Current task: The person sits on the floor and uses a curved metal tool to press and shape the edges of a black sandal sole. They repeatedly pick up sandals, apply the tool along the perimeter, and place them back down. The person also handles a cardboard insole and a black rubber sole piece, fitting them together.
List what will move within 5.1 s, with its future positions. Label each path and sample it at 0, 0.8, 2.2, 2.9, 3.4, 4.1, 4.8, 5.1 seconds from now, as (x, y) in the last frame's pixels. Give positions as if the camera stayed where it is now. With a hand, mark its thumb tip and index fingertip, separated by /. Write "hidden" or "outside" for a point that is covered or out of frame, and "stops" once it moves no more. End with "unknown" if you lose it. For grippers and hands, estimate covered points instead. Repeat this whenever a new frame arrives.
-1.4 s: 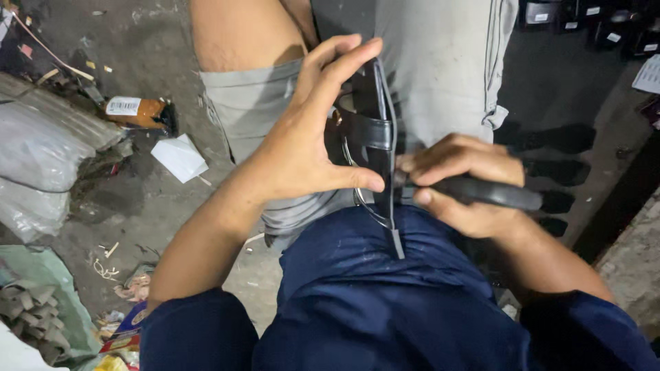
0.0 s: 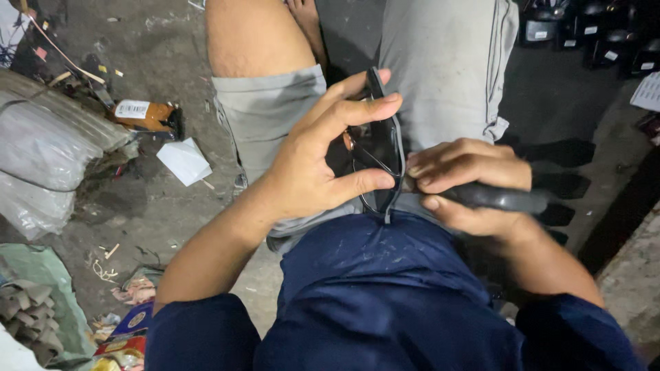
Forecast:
black strappy sandal: (382, 146) (381, 148) (382, 174) (393, 194) (395, 201) (389, 154) (386, 144) (373, 143)
black-handled metal tool: (476, 195) (487, 184) (472, 203) (472, 218) (489, 225) (478, 208) (484, 229) (467, 233)
left hand: (391, 186)/(395, 107) (393, 180)/(394, 122) (390, 206)/(403, 155) (398, 215)/(416, 182) (405, 237)/(422, 184) (401, 223)/(413, 146) (412, 185)/(374, 96) (384, 199)/(375, 94)
right hand: (424, 193)/(430, 180) (424, 186)/(430, 171) (421, 206)/(425, 195) (425, 216)/(432, 207) (438, 237)/(437, 226) (436, 227)/(433, 216) (428, 202)/(452, 188) (421, 257)/(426, 216)

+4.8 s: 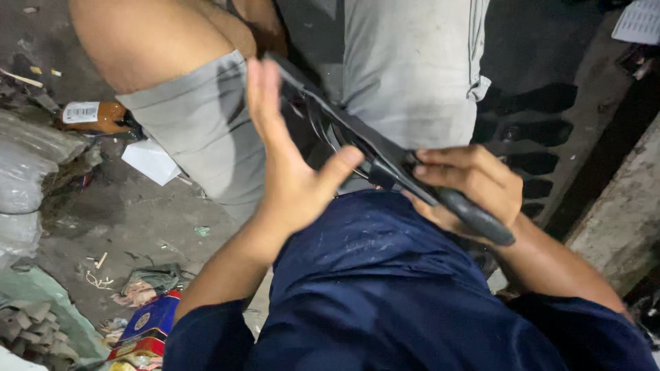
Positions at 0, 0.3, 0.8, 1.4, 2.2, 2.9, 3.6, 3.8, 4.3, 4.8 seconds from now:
black strappy sandal: (345, 129) (333, 129) (344, 136) (352, 114) (352, 130) (344, 147) (355, 158) (352, 163) (353, 161) (372, 128)
black-handled metal tool: (462, 206) (446, 213) (453, 217) (456, 208) (455, 177) (437, 172) (462, 174) (452, 167) (453, 147) (463, 175)
left hand: (381, 170)/(322, 76) (354, 188)/(326, 73) (365, 221)/(359, 119) (372, 218)/(374, 133) (339, 171)/(305, 60) (342, 174)/(315, 70) (349, 185)/(335, 89) (342, 176)/(326, 92) (348, 182)/(331, 104) (356, 167)/(353, 70)
right hand: (402, 183)/(424, 166) (401, 243)/(401, 199) (405, 226)/(407, 212) (396, 208)/(399, 195) (416, 198)/(412, 185) (389, 187)/(389, 175) (394, 199)/(390, 183) (390, 190)/(389, 174) (392, 187)/(386, 175) (422, 199)/(418, 187)

